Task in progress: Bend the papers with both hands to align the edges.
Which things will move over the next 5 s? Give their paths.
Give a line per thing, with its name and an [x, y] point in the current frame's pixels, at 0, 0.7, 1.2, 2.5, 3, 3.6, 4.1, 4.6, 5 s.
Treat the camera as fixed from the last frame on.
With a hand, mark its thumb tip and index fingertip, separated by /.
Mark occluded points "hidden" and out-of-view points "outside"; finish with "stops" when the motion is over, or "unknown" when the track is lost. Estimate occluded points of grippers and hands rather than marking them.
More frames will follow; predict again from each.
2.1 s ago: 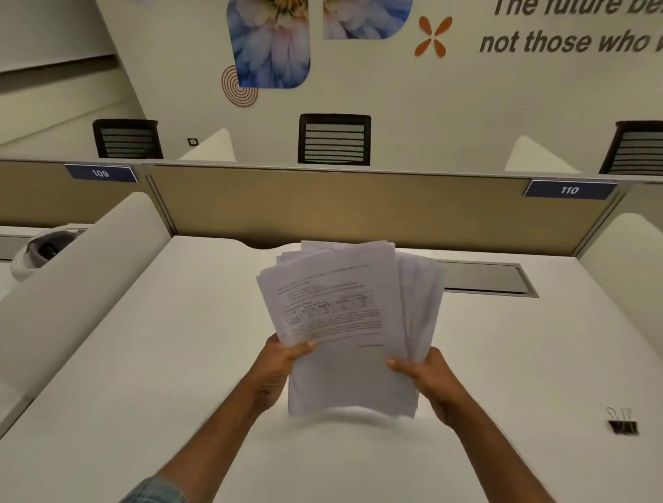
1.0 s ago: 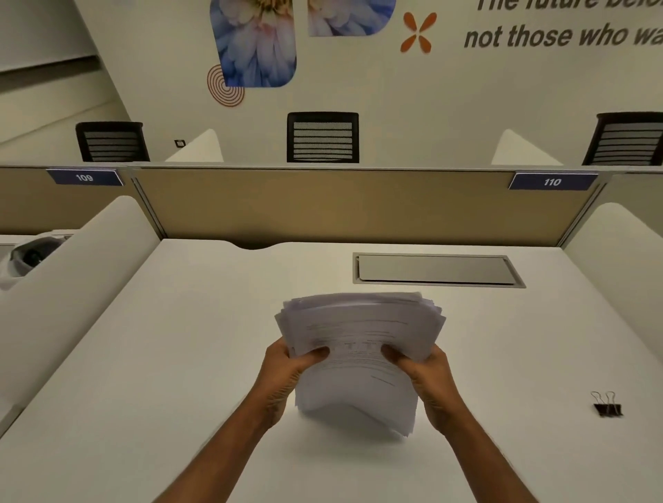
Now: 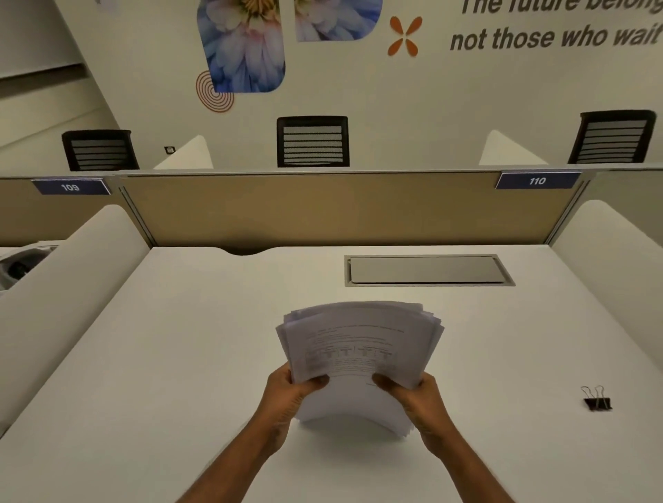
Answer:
stack of printed white papers: [355, 365] [342, 357] [338, 360] [321, 361] [329, 368] [331, 360] [337, 360] [338, 366] [346, 360]
left hand: [329, 379]/[321, 358] [317, 358]/[313, 344] [296, 354]/[298, 343] [280, 366]/[270, 345] [284, 364]/[274, 341] [287, 360]/[279, 346] [286, 357]/[284, 344] [289, 373]/[284, 352] [291, 367]/[288, 349]
right hand: [375, 376]/[381, 357] [393, 365]/[385, 366] [388, 335]/[372, 338] [365, 373]/[375, 359] [374, 368]/[378, 355] [370, 371]/[377, 358] [379, 368]/[384, 356] [377, 383]/[386, 371] [384, 377]/[393, 367]

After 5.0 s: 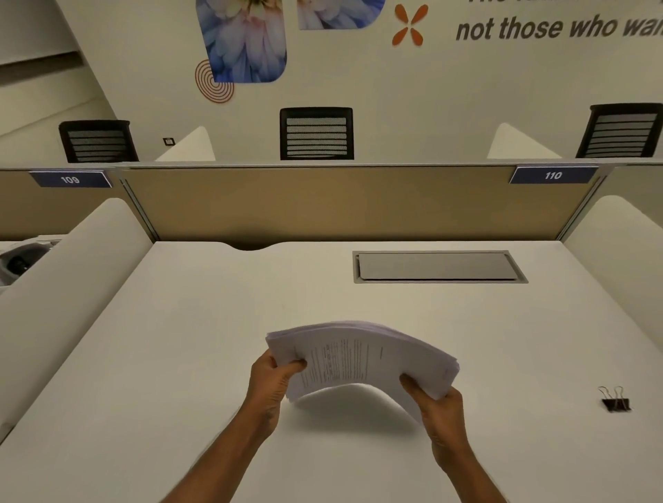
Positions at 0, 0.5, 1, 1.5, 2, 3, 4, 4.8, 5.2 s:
stack of printed white papers: [362, 361] [362, 361] [368, 361] [376, 365] [373, 357] [351, 341] [359, 360] [397, 372] [400, 376]
left hand: [304, 368]/[301, 349] [307, 369]/[304, 346] [312, 373]/[310, 352] [305, 348]/[311, 344] [302, 339]/[309, 340] [319, 339]/[323, 324] [328, 363]/[326, 338] [355, 320]/[363, 315] [358, 311]/[366, 313]
right hand: [401, 379]/[410, 368] [400, 383]/[407, 373] [405, 384]/[415, 370] [418, 382]/[417, 368] [422, 364]/[420, 350] [379, 355]/[377, 338] [386, 363]/[382, 344] [426, 364]/[420, 346] [429, 375]/[421, 357]

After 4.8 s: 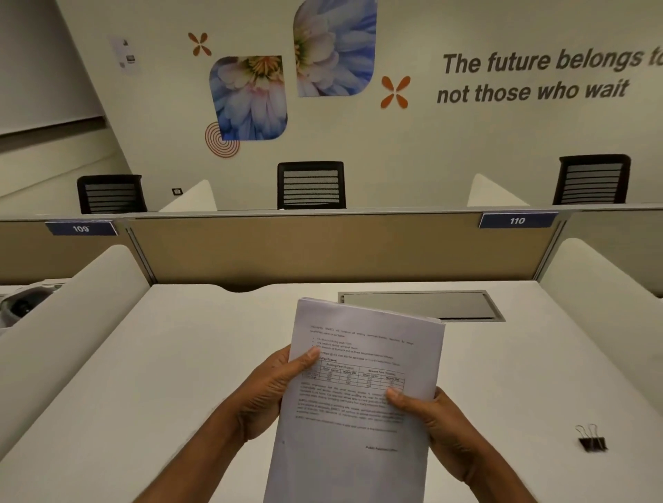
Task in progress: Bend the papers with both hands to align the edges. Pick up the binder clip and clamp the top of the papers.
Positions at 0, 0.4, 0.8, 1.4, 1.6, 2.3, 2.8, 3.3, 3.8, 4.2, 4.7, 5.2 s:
stack of printed white papers: [357, 402] [360, 407] [371, 405] [469, 405] [469, 399] [445, 402] [427, 407] [403, 415] [370, 427] [351, 422] [350, 428] [355, 429]
black binder clip: [593, 443] [593, 443] [593, 443] [593, 443] [593, 443] [589, 439] [529, 373] [395, 334] [347, 321] [327, 325] [326, 330] [322, 340]
left hand: [317, 352]/[328, 348] [322, 344]/[333, 348] [343, 350]/[352, 352] [443, 358]/[443, 353] [457, 347]/[442, 345] [423, 352]/[416, 344] [406, 359]/[403, 354] [388, 372]/[382, 366] [345, 379]/[347, 367] [322, 374]/[331, 363] [321, 379]/[331, 365] [330, 378]/[335, 368]
right hand: [383, 395]/[383, 378] [384, 404]/[382, 389] [392, 400]/[393, 390] [531, 374]/[512, 371] [604, 404]/[604, 400] [591, 427]/[591, 428] [544, 365]/[525, 363] [405, 317]/[401, 324] [353, 309]/[352, 301] [333, 311]/[336, 300] [327, 317]/[336, 306] [321, 323]/[332, 318]

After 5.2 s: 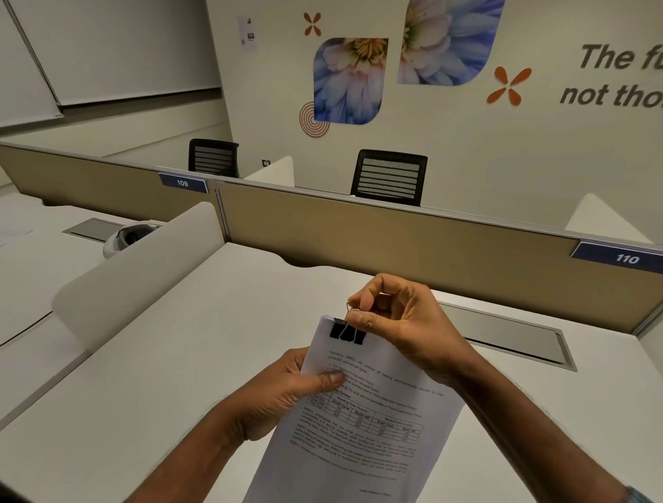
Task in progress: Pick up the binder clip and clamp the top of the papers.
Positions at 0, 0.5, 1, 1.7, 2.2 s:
stack of printed white papers: [359, 425] [403, 428] [499, 423] [645, 460] [659, 473]
black binder clip: [348, 331] [395, 331] [454, 314] [577, 363] [597, 374]
left hand: [347, 369]/[356, 361] [385, 365]/[394, 368] [461, 350]/[469, 351] [584, 452]/[588, 450] [605, 458]/[602, 458]
right hand: [350, 313]/[362, 312] [405, 316]/[405, 304] [555, 459]/[534, 441] outside outside

